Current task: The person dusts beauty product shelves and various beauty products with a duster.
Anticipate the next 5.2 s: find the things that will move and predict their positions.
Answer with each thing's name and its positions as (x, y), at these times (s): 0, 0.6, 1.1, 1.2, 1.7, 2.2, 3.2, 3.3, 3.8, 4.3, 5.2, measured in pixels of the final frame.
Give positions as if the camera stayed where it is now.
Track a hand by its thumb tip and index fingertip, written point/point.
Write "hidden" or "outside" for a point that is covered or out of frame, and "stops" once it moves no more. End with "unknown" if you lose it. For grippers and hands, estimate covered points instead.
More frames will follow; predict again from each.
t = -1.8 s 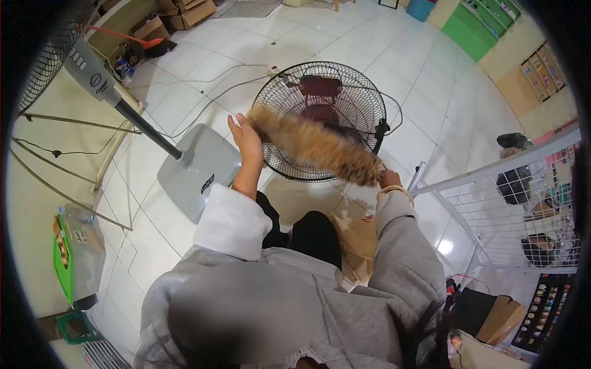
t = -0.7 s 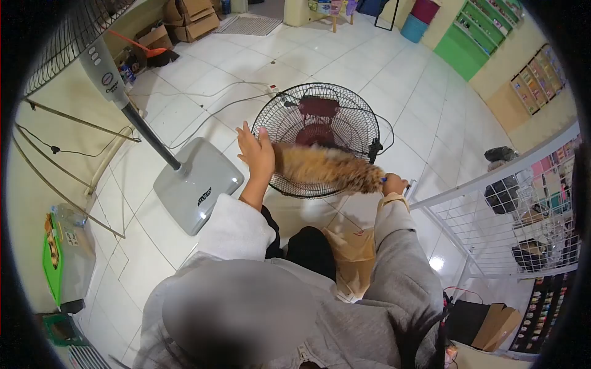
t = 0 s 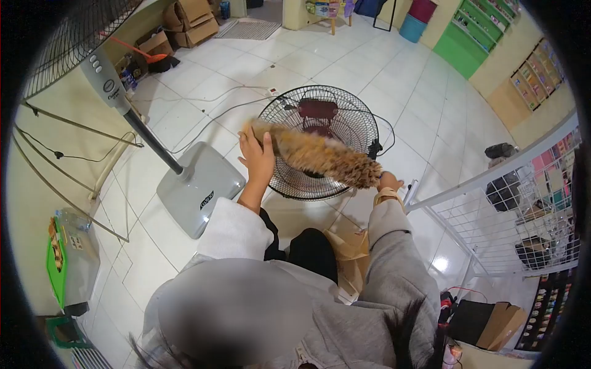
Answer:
feather duster with blue handle: (325, 158) (331, 196) (404, 142) (408, 141) (300, 161) (378, 132) (381, 131) (387, 142) (351, 117) (507, 239) (500, 238)
brown paper bag: (348, 261) (351, 256) (349, 260) (347, 260) (339, 252) (340, 253) (338, 251) (338, 249) (343, 263) (361, 289) (347, 256)
right hand: (374, 176)/(378, 176) (375, 175)/(378, 178) (376, 190)/(377, 191) (373, 184)/(373, 185) (347, 193)/(349, 192) (355, 183)/(356, 191) (357, 182)/(358, 190) (354, 177)/(352, 190) (352, 186)/(354, 193) (450, 223)/(431, 242) (416, 193)/(404, 218)

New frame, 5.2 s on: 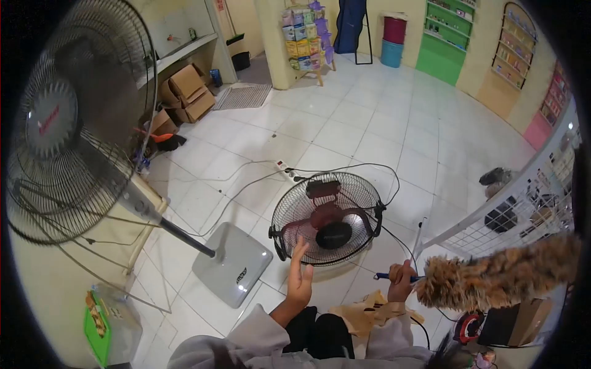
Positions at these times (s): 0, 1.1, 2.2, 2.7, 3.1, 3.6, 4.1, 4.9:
feather duster with blue handle: (485, 280) hidden hidden hidden hidden outside outside outside
brown paper bag: (360, 318) (543, 161) outside outside outside (397, 1) (399, 16) (408, 12)

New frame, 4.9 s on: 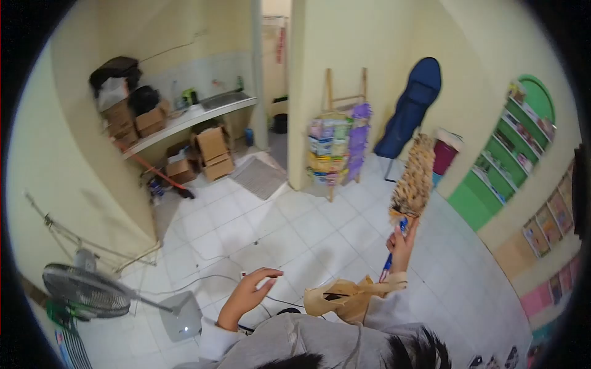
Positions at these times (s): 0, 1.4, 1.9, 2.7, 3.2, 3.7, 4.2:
feather duster with blue handle: (412, 189) (466, 233) (494, 245) (523, 281) (543, 284) (554, 291) hidden
brown paper bag: (340, 300) (402, 242) (461, 247) (497, 257) (524, 275) (538, 277) (545, 294)
left hand: (275, 280)/(282, 276) (387, 182)/(390, 184) (443, 185)/(444, 188) (511, 217)/(511, 220) (535, 226)/(534, 229) (553, 232)/(553, 234) (563, 255)/(563, 257)
right hand: (398, 226)/(417, 217) (456, 233)/(459, 237) (488, 249)/(487, 252) (517, 278)/(518, 283) (538, 284)/(538, 290) (550, 291)/(550, 297) unknown

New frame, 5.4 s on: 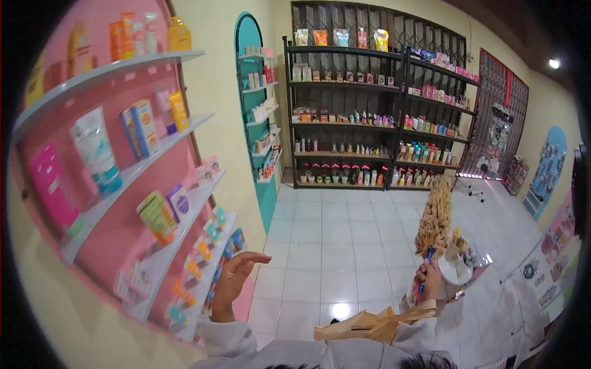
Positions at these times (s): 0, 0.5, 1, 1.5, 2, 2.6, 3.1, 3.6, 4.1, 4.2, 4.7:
feather duster with blue handle: (433, 224) (399, 123) (393, 79) (375, 73) (340, 36) (316, 44) (322, 49) (338, 45) (348, 46) (351, 45) (350, 54)
brown paper bag: (360, 328) (376, 200) (342, 145) (340, 100) (337, 89) (327, 89) (330, 88) (336, 95) stops
left hand: (252, 261)/(262, 257) (277, 176)/(281, 177) (284, 117)/(286, 117) (297, 66)/(296, 61) (299, 38)/(297, 35) (297, 44)/(296, 42) (298, 43)/(296, 40) (309, 43)/(308, 42) (319, 43)/(319, 40) stops
right hand: (426, 259)/(425, 258) (393, 164)/(389, 161) (384, 110)/(387, 108) (372, 73)/(370, 72) (341, 44)/(343, 41) (331, 52)/(331, 48) (338, 56)/(337, 52) (350, 56)/(350, 53) (356, 60)/(358, 57) (358, 60)/(361, 57) (358, 65)/(359, 62)

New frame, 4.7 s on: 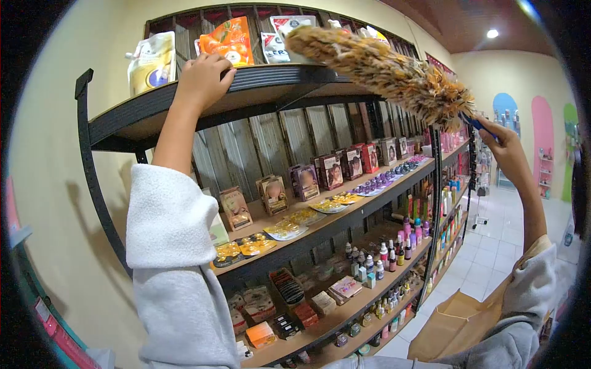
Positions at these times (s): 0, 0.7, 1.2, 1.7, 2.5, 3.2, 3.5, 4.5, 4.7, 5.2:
feather duster with blue handle: (399, 80) (416, 99) (389, 118) (461, 134) (451, 98) (446, 76) (460, 98) (458, 84) (465, 96) (450, 84)
brown paper bag: (454, 327) (451, 342) outside (461, 345) (508, 236) (500, 234) (509, 236) (500, 200) (497, 201) (487, 191)
left hand: (232, 72)/(226, 65) (233, 76)/(224, 65) (231, 75)/(226, 62) (245, 81)/(251, 58) (288, 95)/(278, 59) unknown
right hand: (483, 133)/(478, 115) (504, 165)/(500, 142) (503, 211)/(502, 182) (508, 187)/(507, 173) (491, 138)/(485, 122) (478, 109)/(473, 96) (498, 135)/(493, 119) (493, 112)/(487, 101) (506, 124)/(502, 114) (483, 112)/(478, 100)

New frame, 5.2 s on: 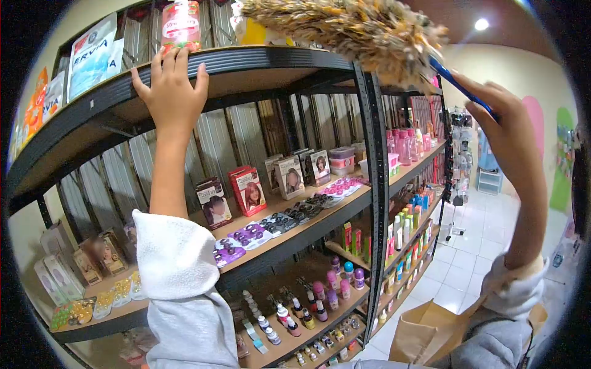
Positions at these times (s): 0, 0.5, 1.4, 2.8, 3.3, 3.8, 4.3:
feather duster with blue handle: (368, 33) (410, 17) (363, 87) (437, 131) (444, 103) (436, 111) (455, 116)
brown paper bag: (429, 336) (425, 354) (429, 358) (441, 293) (476, 240) (488, 218) (472, 223)
left hand: (199, 65)/(185, 50) (196, 65)/(184, 48) (196, 67)/(181, 48) (184, 55)/(168, 48) (393, 89)/(393, 71) (376, 91)/(388, 70) (374, 91)/(391, 70)
right hand: (473, 105)/(458, 71) (503, 102)/(494, 73) (474, 176)/(463, 142) (451, 185)/(451, 175) (458, 145)/(457, 136) (458, 158)/(457, 144) (462, 146)/(462, 139)

